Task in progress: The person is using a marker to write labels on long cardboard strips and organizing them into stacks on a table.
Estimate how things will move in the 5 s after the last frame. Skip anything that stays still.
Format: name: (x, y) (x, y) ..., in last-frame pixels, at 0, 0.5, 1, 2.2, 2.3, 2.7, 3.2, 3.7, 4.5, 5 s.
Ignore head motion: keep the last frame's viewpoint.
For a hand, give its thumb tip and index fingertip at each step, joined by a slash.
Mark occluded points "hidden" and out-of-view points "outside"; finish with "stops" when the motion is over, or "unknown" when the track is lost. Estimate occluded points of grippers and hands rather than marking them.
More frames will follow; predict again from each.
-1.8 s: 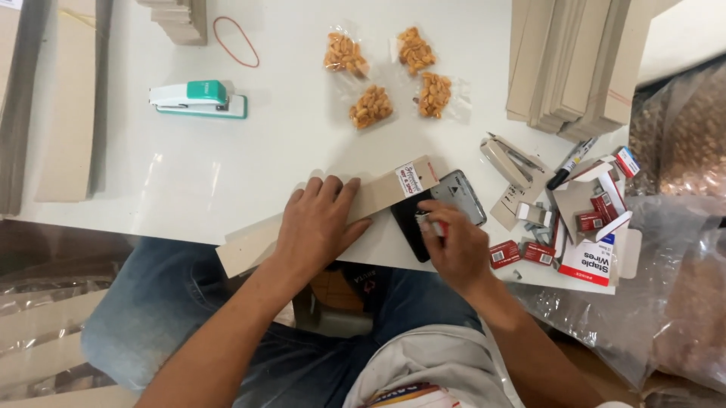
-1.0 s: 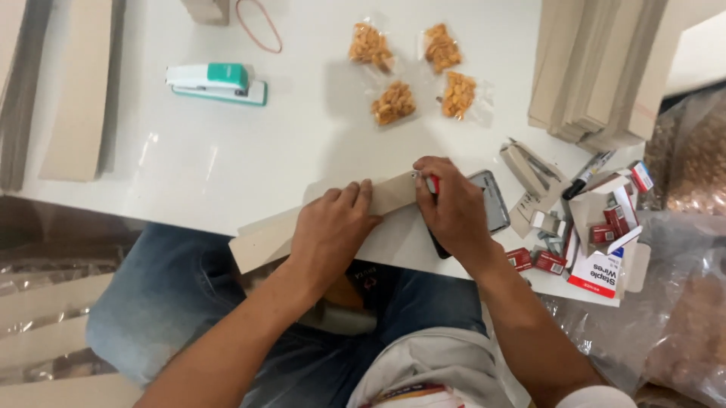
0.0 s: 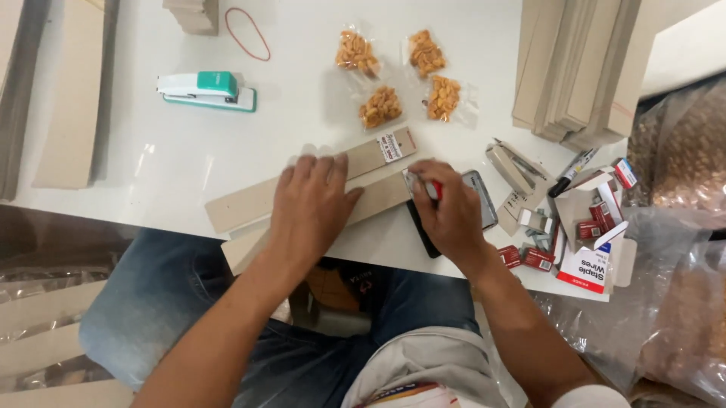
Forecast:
red-handled date stamp: (427, 187) (443, 225) (418, 170) (438, 206) (432, 192) (444, 197) (411, 180) (446, 220) (443, 212) (448, 223)
left hand: (360, 192)/(345, 160) (372, 213)/(352, 175) (365, 222)/(348, 187) (351, 192)/(331, 150) (351, 196)/(330, 151) (358, 223)/(345, 189) (351, 201)/(330, 162) (371, 211)/(348, 177) (357, 218)/(342, 187) (377, 222)/(356, 191)
right hand: (414, 182)/(420, 178) (434, 214)/(443, 212) (409, 171)/(418, 165) (422, 202)/(433, 200) (415, 183)/(423, 181) (427, 188)/(439, 187) (406, 174)/(414, 174) (435, 214)/(445, 213) (432, 205)/(443, 204) (436, 218)/(447, 219)

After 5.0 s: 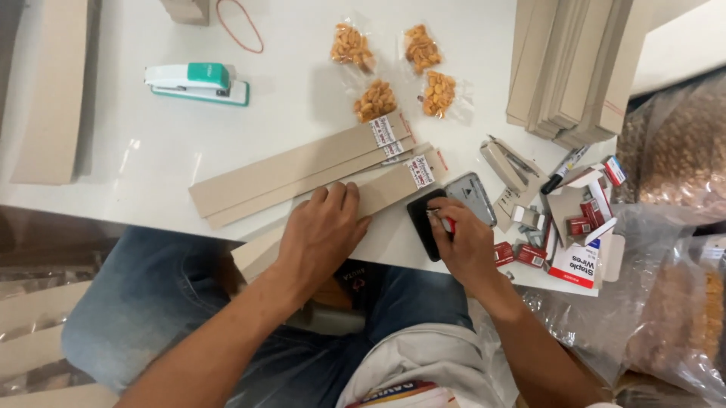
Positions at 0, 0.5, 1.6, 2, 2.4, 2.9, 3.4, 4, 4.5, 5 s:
red-handled date stamp: (444, 222) (451, 213) (427, 178) (451, 192) (431, 186) (452, 210) (413, 165) (434, 188) (455, 198) (408, 170)
left hand: (372, 221)/(352, 190) (358, 231)/(357, 186) (359, 221)/(344, 185) (367, 216)/(346, 181) (353, 203)/(333, 164) (362, 210)/(334, 179) (353, 224)/(338, 189) (344, 198)/(325, 157) (356, 213)/(333, 180) (352, 221)/(337, 188)
right hand: (431, 217)/(442, 218) (440, 208)/(449, 208) (409, 171)/(417, 169) (435, 184)/(445, 181) (416, 180)/(424, 177) (443, 203)/(450, 202) (401, 163)/(410, 161) (418, 178)/(426, 177) (443, 193)/(452, 191) (400, 166)/(406, 163)

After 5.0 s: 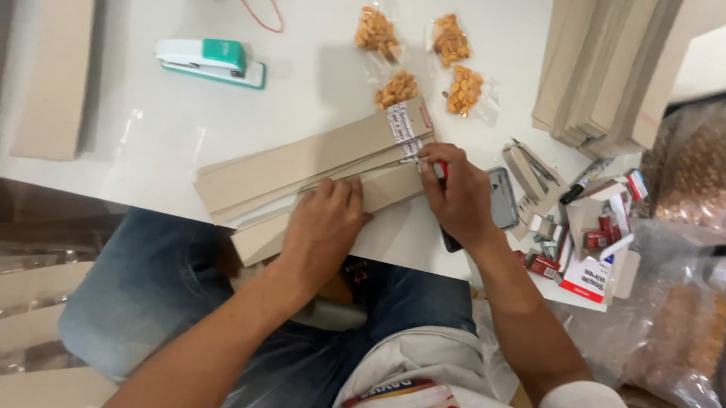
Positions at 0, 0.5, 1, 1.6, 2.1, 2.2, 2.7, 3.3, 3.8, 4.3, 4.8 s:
red-handled date stamp: (434, 169) (468, 200) (473, 199) (472, 211) (473, 212) (474, 208) (453, 182) (472, 195) (473, 214) (471, 217) (482, 222)
left hand: (369, 216)/(356, 181) (359, 179)/(344, 134) (367, 212)/(352, 184) (356, 182)/(358, 149) (369, 217)/(355, 184) (370, 216)/(354, 184) (369, 219)/(354, 185) (361, 202)/(355, 170) (369, 205)/(370, 200) (375, 208)/(367, 178) (367, 213)/(370, 187)
right hand: (426, 164)/(433, 161) (453, 191)/(463, 190) (456, 190)/(465, 190) (465, 209)/(473, 209) (465, 207)/(473, 208) (465, 201)/(473, 202) (446, 178)/(457, 175) (461, 184)/(470, 185) (465, 207)/(472, 209) (467, 211)/(474, 212) (474, 211)/(481, 210)

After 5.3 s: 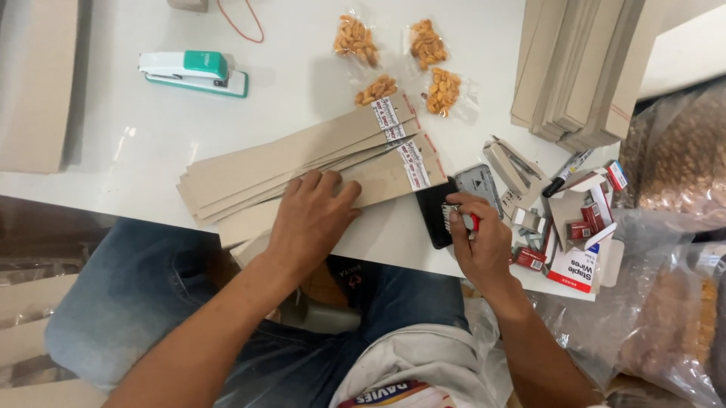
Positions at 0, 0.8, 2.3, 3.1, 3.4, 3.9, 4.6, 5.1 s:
red-handled date stamp: (462, 220) (458, 211) (416, 154) (418, 152) (456, 205) (420, 160) (412, 161) (444, 197)
left hand: (356, 211)/(350, 193) (356, 212)/(345, 179) (352, 211)/(333, 182) (346, 213)/(332, 186) (347, 207)/(333, 169) (350, 214)/(335, 184) (352, 214)/(332, 184) (332, 182)/(309, 142)
right hand: (455, 212)/(462, 211) (452, 205)/(459, 204) (406, 151)/(414, 150) (405, 151)/(414, 149) (440, 196)/(450, 195) (411, 151)/(420, 151) (405, 158)/(413, 156) (432, 189)/(440, 186)

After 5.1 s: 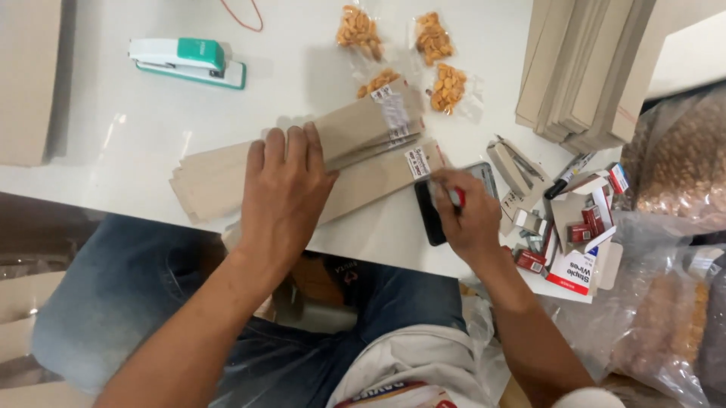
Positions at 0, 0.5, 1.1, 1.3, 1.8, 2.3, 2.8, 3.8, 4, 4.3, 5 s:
red-handled date stamp: (449, 196) (456, 182) (425, 158) (459, 200) (425, 152) (437, 176) (453, 208) (434, 170) (424, 158) (499, 194) (526, 193)
left hand: (333, 178)/(311, 137) (354, 208)/(330, 179) (345, 215)/(330, 188) (355, 205)/(332, 170) (342, 211)/(327, 182) (353, 205)/(332, 162) (357, 192)/(333, 156) (348, 194)/(332, 151) (345, 216)/(333, 183) (357, 208)/(337, 173) (439, 258)/(440, 233)
right hand: (436, 187)/(444, 185) (440, 172)/(451, 172) (414, 156)/(423, 155) (443, 193)/(450, 191) (413, 151)/(423, 148) (420, 167)/(427, 164) (447, 198)/(454, 199) (422, 163)/(429, 163) (416, 153)/(424, 152) (498, 185)/(505, 182) (553, 178)/(551, 173)

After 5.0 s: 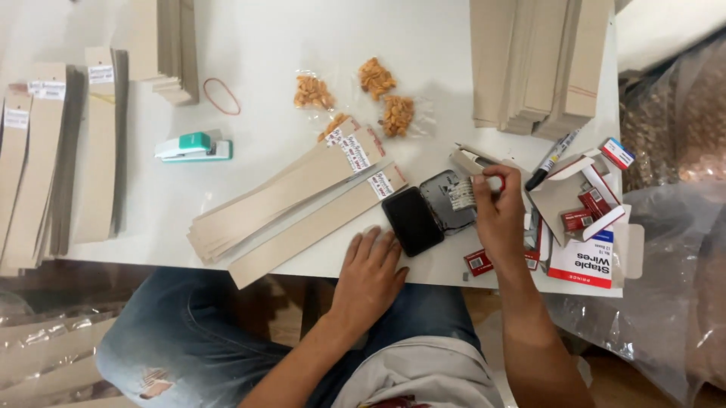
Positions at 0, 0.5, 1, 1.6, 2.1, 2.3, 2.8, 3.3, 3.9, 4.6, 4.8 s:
red-handled date stamp: (468, 193) (446, 217) (419, 213) (416, 220) stops
ink pad tin with hinged lid: (429, 213) (415, 222) (410, 225) stops
bunch of labelled cardboard strips: (288, 190) (288, 190) (288, 190) (296, 206) (290, 224) (283, 223) (218, 141) (236, 110) (227, 134) stops
single labelled cardboard strip: (320, 226) (324, 223) (349, 222) (336, 239) (336, 239) (336, 239) (336, 239) (336, 239) (339, 235) (324, 239) (321, 218)
left hand: (407, 268)/(401, 244) (345, 242)/(336, 215) (342, 236)/(337, 210) (291, 237)/(270, 201) (276, 285)/(243, 243) (258, 282)/(238, 247) (214, 222)/(180, 198) (240, 173)/(206, 156) (334, 282)/(312, 235) (311, 300)/(298, 260) (316, 294)/(289, 254)
right hand: (483, 173)/(489, 169) (429, 206)/(436, 206) (428, 218)/(440, 211) (336, 273)/(340, 268) (335, 267)/(336, 265) (336, 265)/(338, 263) (336, 265)/(336, 264) (333, 267)/(337, 266) (336, 266)/(335, 261) (346, 259)/(353, 239) (329, 240)/(344, 215)

